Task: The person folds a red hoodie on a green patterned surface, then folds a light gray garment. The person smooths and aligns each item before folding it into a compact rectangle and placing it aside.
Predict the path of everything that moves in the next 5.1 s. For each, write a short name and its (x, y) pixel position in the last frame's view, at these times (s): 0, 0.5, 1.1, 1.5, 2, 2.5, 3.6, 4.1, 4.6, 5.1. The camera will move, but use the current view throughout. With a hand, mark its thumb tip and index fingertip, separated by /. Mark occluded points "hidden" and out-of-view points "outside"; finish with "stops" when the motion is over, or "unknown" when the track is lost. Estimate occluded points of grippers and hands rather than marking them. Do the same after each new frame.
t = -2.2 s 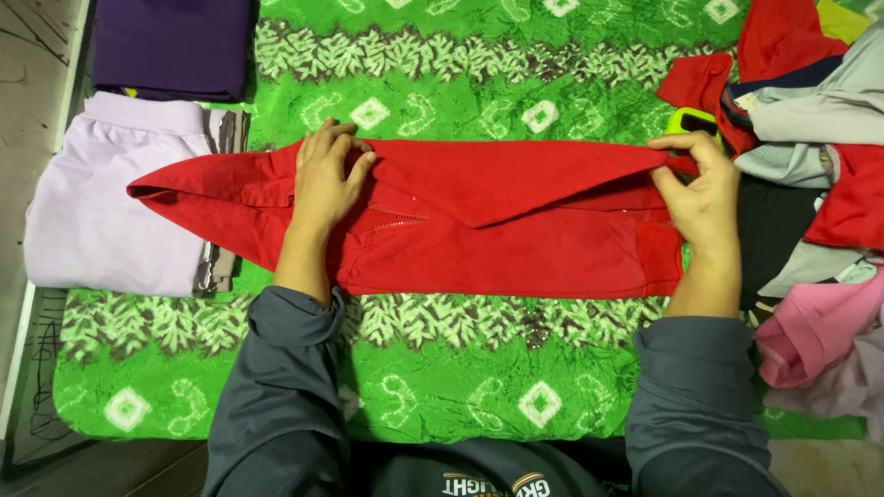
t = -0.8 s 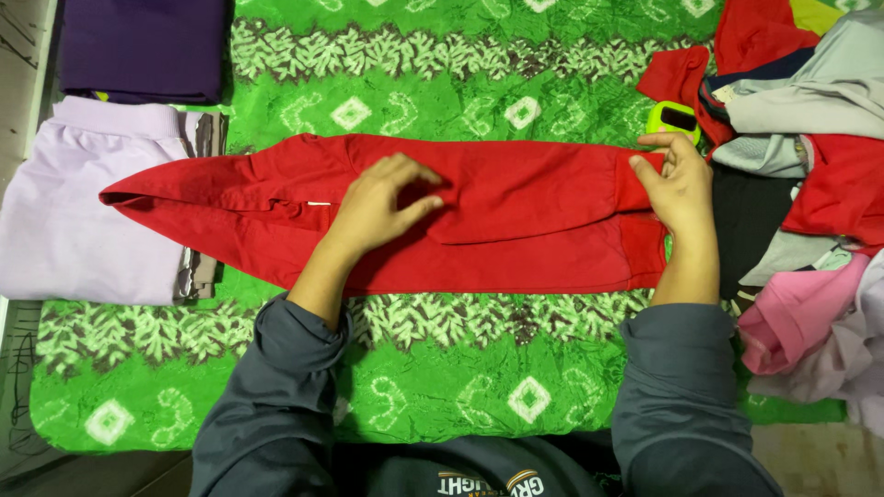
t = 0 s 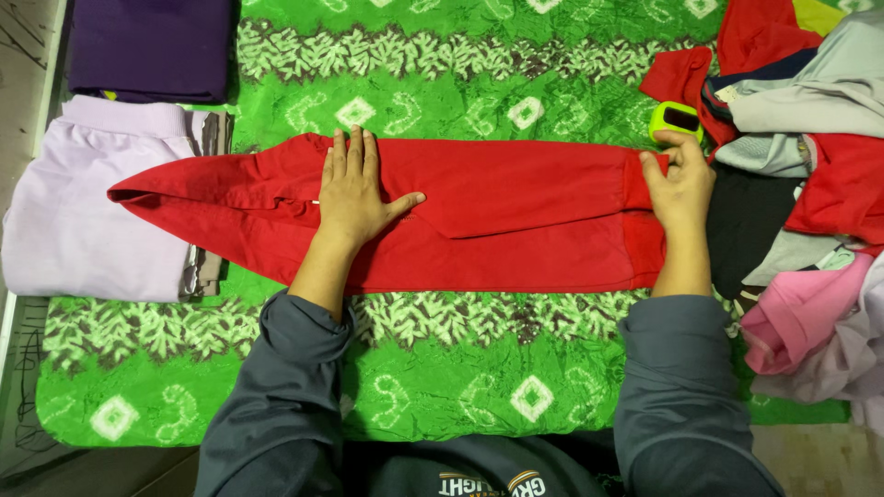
red zip-up hoodie: (439, 218) (438, 221) (445, 225) (424, 218) (419, 218) (428, 221) (430, 221) (454, 222) (489, 223) (475, 219)
left hand: (421, 198)/(364, 130) (436, 207)/(409, 137) (445, 218)/(419, 145) (527, 211)/(516, 152) (516, 219)/(505, 156) (316, 181)/(282, 132) (90, 193)/(90, 183) (258, 159)/(260, 146) (470, 231)/(488, 191) (387, 192)/(377, 152)
right hand: (643, 155)/(657, 139) (599, 160)/(618, 131) (532, 192)/(551, 147) (530, 192)/(549, 146) (512, 198)/(520, 154) (508, 200)/(516, 156) (505, 202)/(513, 159) (505, 200)/(514, 157) (507, 203)/(513, 157) (488, 225)/(480, 191)

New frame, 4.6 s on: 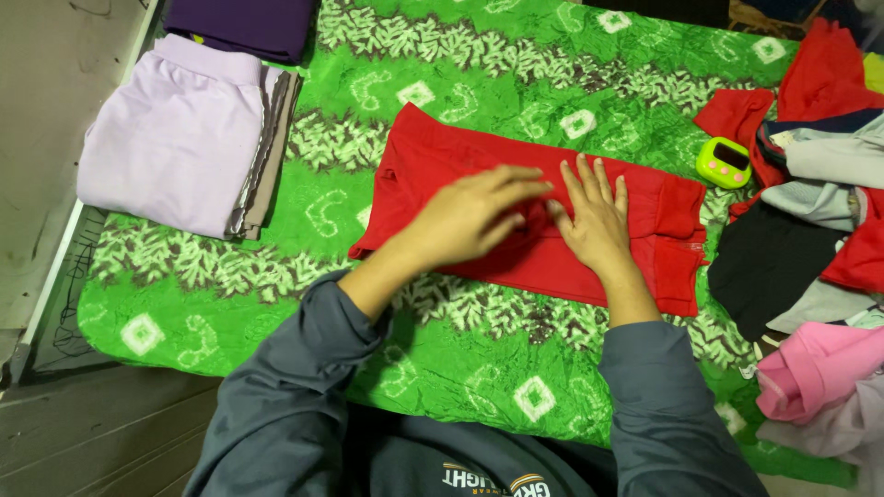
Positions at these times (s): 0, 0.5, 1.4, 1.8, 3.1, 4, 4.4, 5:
red zip-up hoodie: (532, 221) (520, 214) (507, 208) (513, 211) (503, 219) (523, 221) stops
left hand: (516, 223)/(543, 187) (438, 173)/(437, 133) (435, 244)/(425, 224) (459, 256)/(464, 182) (462, 254)/(441, 156) stops
right hand: (551, 207)/(566, 163) (532, 223)/(532, 187) (512, 233)/(513, 202) (523, 226)/(526, 202) (499, 230)/(495, 195) (461, 181)/(458, 166) (461, 182)/(456, 167) (460, 177)/(464, 171)

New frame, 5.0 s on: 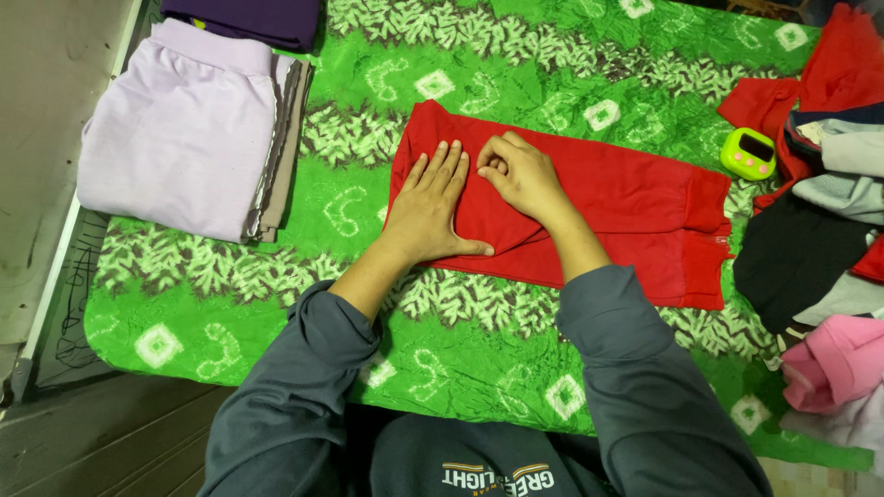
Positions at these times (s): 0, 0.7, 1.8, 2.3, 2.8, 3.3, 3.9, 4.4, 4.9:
left hand: (491, 254)/(461, 154) (489, 253)/(461, 150) (566, 246)/(568, 176) (567, 248)/(576, 176) (567, 248)/(582, 178) (567, 247)/(582, 182) (568, 244)/(577, 184) stops
right hand: (482, 172)/(486, 165) (595, 207)/(604, 199) (571, 204)/(578, 199) (599, 184)/(611, 165) (649, 186)/(640, 172) (674, 191)/(684, 159) (565, 246)/(571, 193) (566, 245)/(570, 195) (655, 204)/(683, 167)

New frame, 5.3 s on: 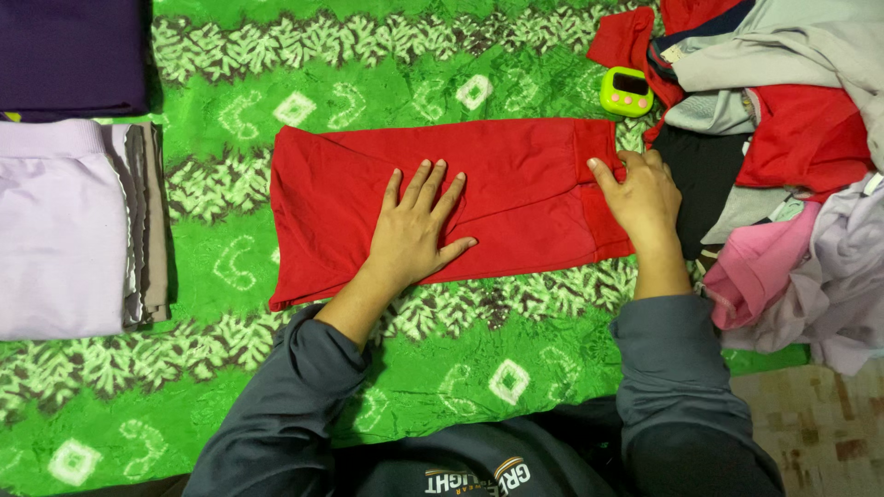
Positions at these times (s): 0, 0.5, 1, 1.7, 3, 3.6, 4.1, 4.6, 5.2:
red zip-up hoodie: (463, 207) (461, 207) (465, 206) (396, 204) (361, 208) (371, 220) (388, 229) (465, 262) (442, 234)
left hand: (475, 241)/(461, 172) (473, 240)/(459, 173) (475, 241)/(461, 173) (273, 198)/(261, 153) (286, 192)/(269, 178) (325, 234)/(294, 177) (349, 258)/(323, 180) (358, 157)/(352, 114) (385, 184)/(367, 156)
right hand: (594, 163)/(622, 155) (587, 173)/(626, 155) (602, 169)/(619, 151) (468, 143)/(486, 112) (303, 309)/(286, 242) (328, 201)/(270, 166) (439, 197)/(410, 157) (518, 186)/(519, 145) (492, 181)/(512, 158)

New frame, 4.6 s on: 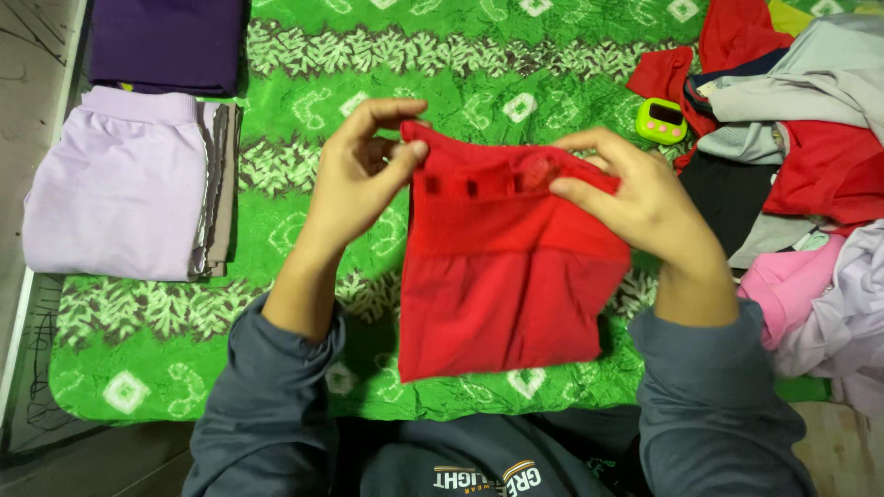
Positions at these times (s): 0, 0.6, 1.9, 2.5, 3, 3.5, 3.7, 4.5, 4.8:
red zip-up hoodie: (507, 260) (481, 236) (483, 216) (485, 221) (486, 217) (491, 161) (476, 219) (483, 214) (485, 215)
left hand: (417, 152)/(416, 113) (432, 184)/(417, 156) (413, 145)/(403, 142) (416, 143)/(395, 128) (431, 151)/(415, 137) (412, 184)/(417, 149) (388, 206)/(391, 156) (482, 247)/(451, 178) (448, 256)/(411, 198)
right hand: (565, 193)/(569, 154) (534, 190)/(555, 169) (541, 146)/(546, 142) (538, 147)/(544, 144) (535, 166)/(538, 139) (584, 203)/(580, 172) (603, 220)/(596, 177) (499, 208)/(530, 159) (540, 228)/(555, 187)

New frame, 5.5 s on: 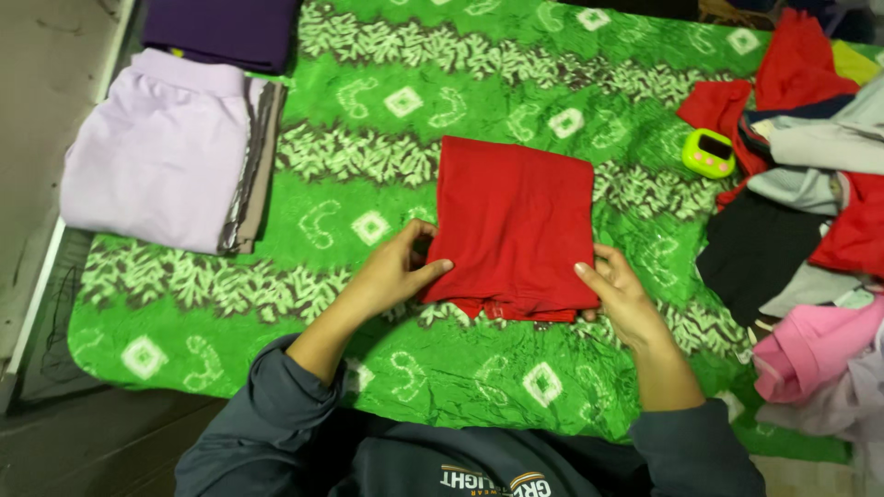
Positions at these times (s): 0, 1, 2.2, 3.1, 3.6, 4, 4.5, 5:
red zip-up hoodie: (514, 231) (275, 19) (242, 24) (276, 2) stops
left hand: (447, 267)/(433, 236) (136, 4)/outside (168, 62)/(146, 50) (503, 220)/(514, 164) (512, 256)/(518, 246) (512, 255)/(520, 244) (511, 260)/(510, 250) (508, 261)/(507, 253)
right hand: (583, 268)/(582, 252) outside (328, 113)/(333, 79) (523, 241)/(528, 207) (526, 246)/(524, 235) (528, 246)/(533, 241) (518, 258)/(525, 242) (513, 259)/(526, 249)

